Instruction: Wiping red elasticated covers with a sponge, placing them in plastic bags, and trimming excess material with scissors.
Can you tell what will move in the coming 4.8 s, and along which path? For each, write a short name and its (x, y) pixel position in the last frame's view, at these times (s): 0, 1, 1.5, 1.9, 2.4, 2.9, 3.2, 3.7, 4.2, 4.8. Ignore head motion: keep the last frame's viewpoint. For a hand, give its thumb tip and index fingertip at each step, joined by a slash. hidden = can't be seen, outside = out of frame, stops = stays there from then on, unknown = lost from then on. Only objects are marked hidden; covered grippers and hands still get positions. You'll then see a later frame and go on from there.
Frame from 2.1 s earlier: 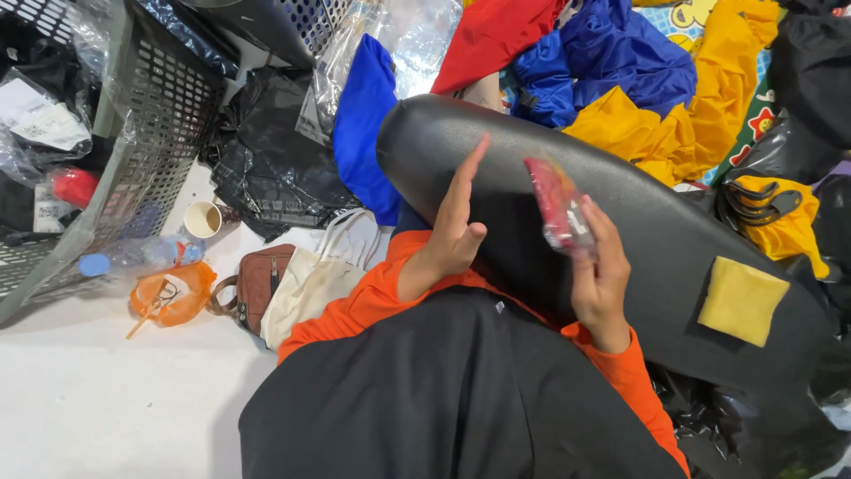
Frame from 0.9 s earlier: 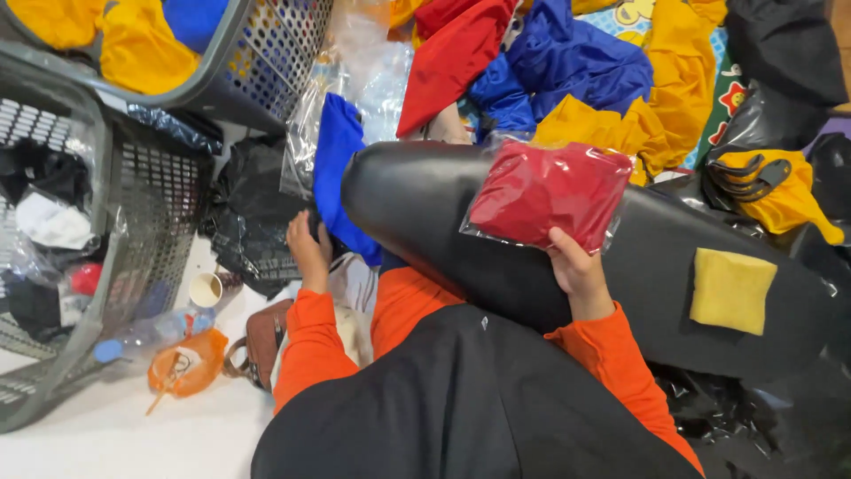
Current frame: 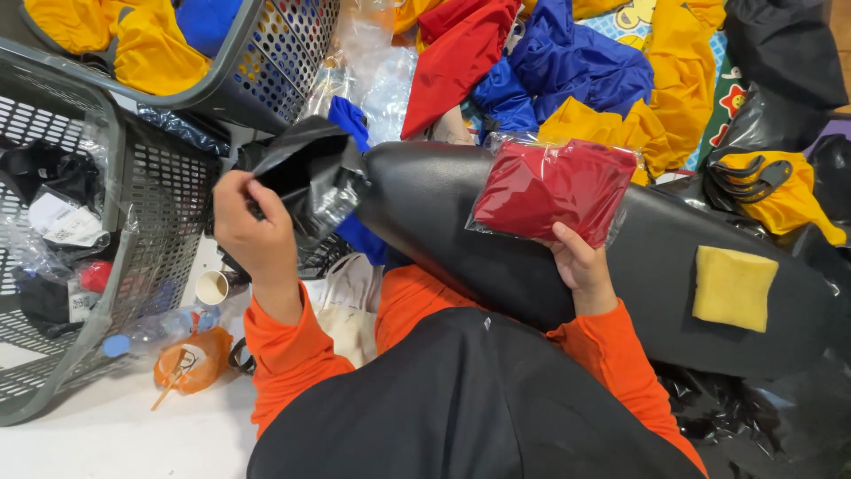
folded red cover in clear plastic bag: (555, 190) (619, 253) (566, 256) (548, 252) (539, 242) (533, 240) (522, 236) hidden hidden hidden
black plastic mailer bag: (308, 176) (494, 181) (446, 203) (447, 179) (467, 166) (462, 161) (443, 174) (446, 191) (470, 207) (516, 281)
left hand: (245, 183)/(249, 173) (523, 267)/(549, 242) (502, 272)/(525, 237) (490, 274)/(514, 238) (491, 257)/(461, 247) (496, 261)/(485, 243) (497, 285)/(492, 269) (500, 305)/(492, 297) (458, 305)/(459, 278) (462, 310)/(465, 313)
right hand: (559, 220)/(561, 203) (603, 270)/(615, 255) (669, 291)/(580, 267) (554, 255)/(571, 244) (551, 250)/(564, 245) (541, 250)/(541, 251) (520, 239)/(517, 236) (486, 228)/(485, 222) (531, 284)/(526, 256) (645, 359)/(612, 271)

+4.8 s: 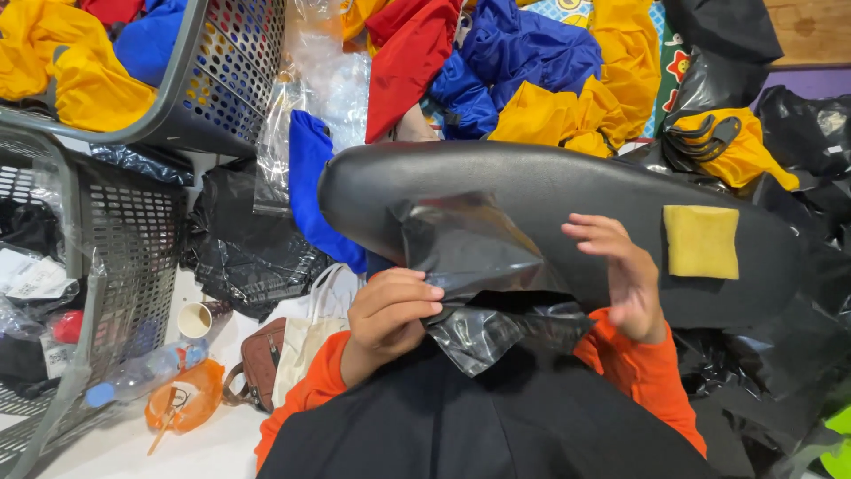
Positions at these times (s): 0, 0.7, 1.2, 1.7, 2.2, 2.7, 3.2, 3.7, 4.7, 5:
black plastic mailer bag: (481, 273) (544, 187) (535, 237) (527, 236) (519, 236) (513, 208) (510, 201) (508, 232) (580, 247) hidden
left hand: (437, 308)/(441, 311) (478, 233)/(489, 233) (483, 265)/(498, 262) (477, 264)/(462, 278) (468, 241)/(460, 262) (517, 256)/(522, 219) (513, 260)/(514, 203) (458, 268)/(445, 171) (521, 267)/(514, 230) (523, 229)/(526, 211)
right hand: (616, 329)/(577, 249) (605, 253)/(578, 246) (584, 287)/(566, 283) (584, 270)/(574, 266) (547, 286)/(591, 280) (494, 268)/(493, 238) (491, 281)/(489, 229) (533, 278)/(530, 232) (614, 269)/(669, 242) outside

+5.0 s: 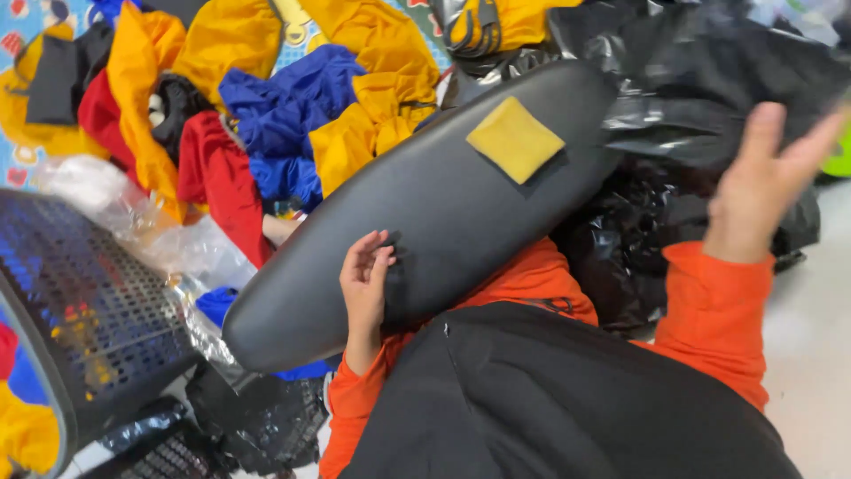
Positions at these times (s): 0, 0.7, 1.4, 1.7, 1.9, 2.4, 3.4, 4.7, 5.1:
red elasticated cover with grey trim: (219, 180) (219, 180) (219, 180) (217, 167) (201, 172) (253, 244) (290, 197) (289, 182) (295, 177)
left hand: (383, 252)/(376, 235) (369, 256)/(370, 237) (183, 172)/(169, 166) (259, 198)/(245, 186) (223, 175)/(217, 170) (204, 180)/(216, 159) (276, 202)/(274, 196) (282, 184)/(266, 162) (288, 187)/(291, 181)
right hand: (773, 106)/(847, 91) (502, 162)/(504, 130) (331, 190)/(324, 185) (327, 190)/(318, 186) (325, 195)/(318, 190) (326, 153)/(290, 140) (371, 176)/(349, 156) (317, 190)/(325, 178) (366, 140)/(343, 151)

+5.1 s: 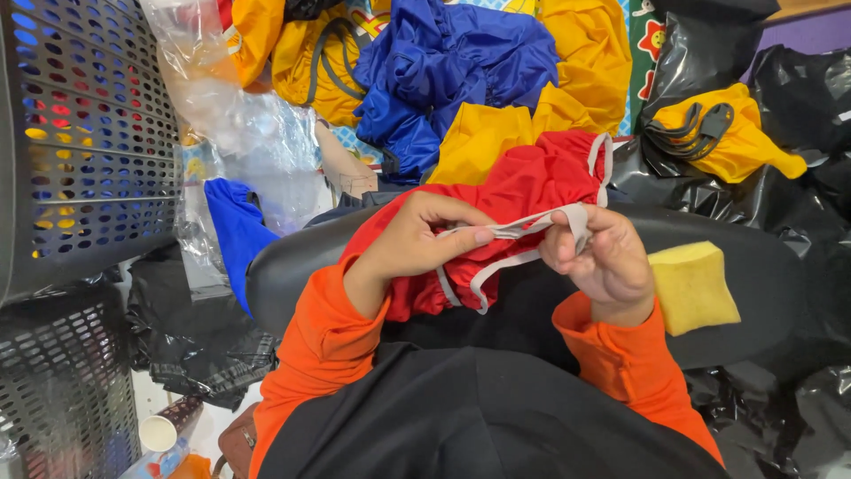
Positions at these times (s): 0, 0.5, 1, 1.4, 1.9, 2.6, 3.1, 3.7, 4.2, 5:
red elasticated cover with grey trim: (499, 220) (508, 219) (499, 175) (531, 191) (511, 185) (426, 198) (502, 187) (435, 225) (448, 234) (498, 218)
left hand: (495, 235)/(504, 232) (482, 241)/(498, 225) (329, 134)/(306, 123) (339, 183)/(310, 222) (395, 219)/(390, 132) (269, 127)/(253, 119) (483, 239)/(476, 230) (316, 216)/(349, 221) (256, 185)/(284, 189) (367, 198)/(375, 201)
right hand: (599, 234)/(555, 216) (601, 256)/(563, 210) (747, 298)/(786, 252) (787, 286)/(804, 221) (740, 230)/(701, 183) (579, 247)/(560, 219) (519, 274)/(573, 245) (524, 220)/(519, 194) (648, 213)/(630, 250) (695, 209)/(669, 205)

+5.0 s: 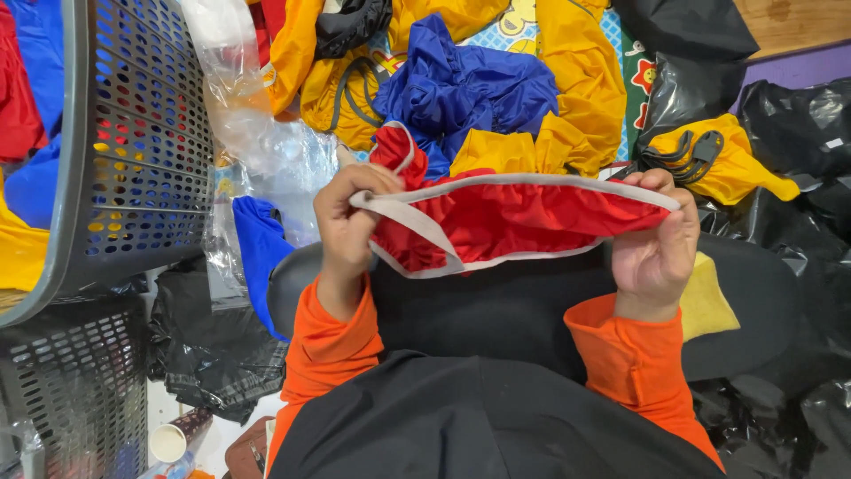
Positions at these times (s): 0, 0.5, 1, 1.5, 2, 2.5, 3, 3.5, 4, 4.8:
red elasticated cover with grey trim: (499, 220) (443, 199) (475, 191) (479, 227) (456, 188) (447, 186) (437, 202) (479, 228) (482, 220) (488, 238)
left hand: (381, 199)/(389, 201) (501, 245)/(504, 232) (362, 177)/(374, 182) (348, 185)/(357, 193) (511, 250)/(516, 227) (473, 259)/(444, 253) (455, 259)/(431, 247) (405, 186)/(371, 210) (385, 199)/(355, 199) (401, 211)/(371, 196)
right hand: (677, 212)/(655, 210) (525, 246)/(536, 222) (602, 193)/(611, 194) (631, 225)/(611, 262) (511, 287)/(533, 219) (496, 240)/(515, 203) (492, 239)/(488, 236) (576, 287)/(559, 226) (572, 233)/(565, 230) (620, 205)/(598, 234)

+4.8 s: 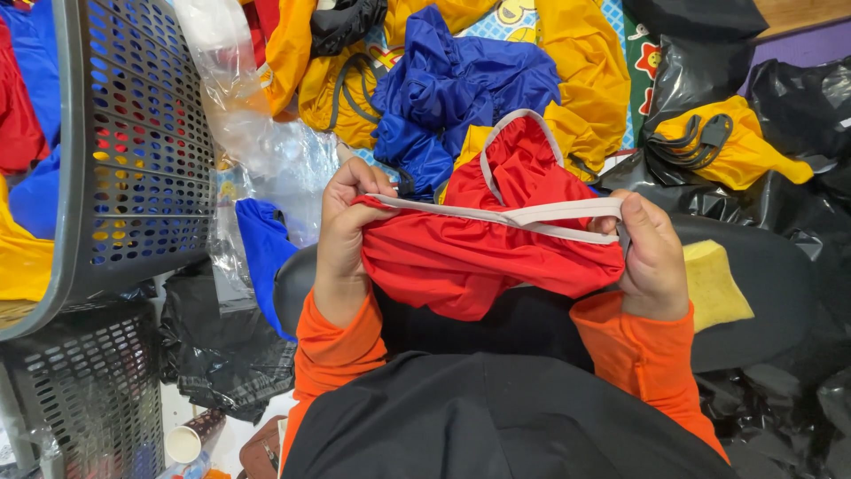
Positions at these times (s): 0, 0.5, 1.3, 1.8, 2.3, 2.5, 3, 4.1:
red elasticated cover with grey trim: (492, 233) (512, 226) (506, 195) (485, 195) (487, 193) (489, 195) (477, 214) (524, 225)
left hand: (402, 210)/(371, 196) (443, 206)/(468, 161) (446, 263)/(439, 246) (435, 221)/(432, 217) (392, 186)/(386, 184) (377, 176)/(405, 179) (357, 229)/(348, 207) (344, 251)/(369, 228)
right hand: (627, 194)/(605, 225) (624, 193)/(593, 217) (609, 223)/(614, 223) (539, 228)/(527, 203) (578, 206)/(588, 202) (592, 212)/(592, 219) (602, 230)/(608, 204) (620, 284)/(645, 299)

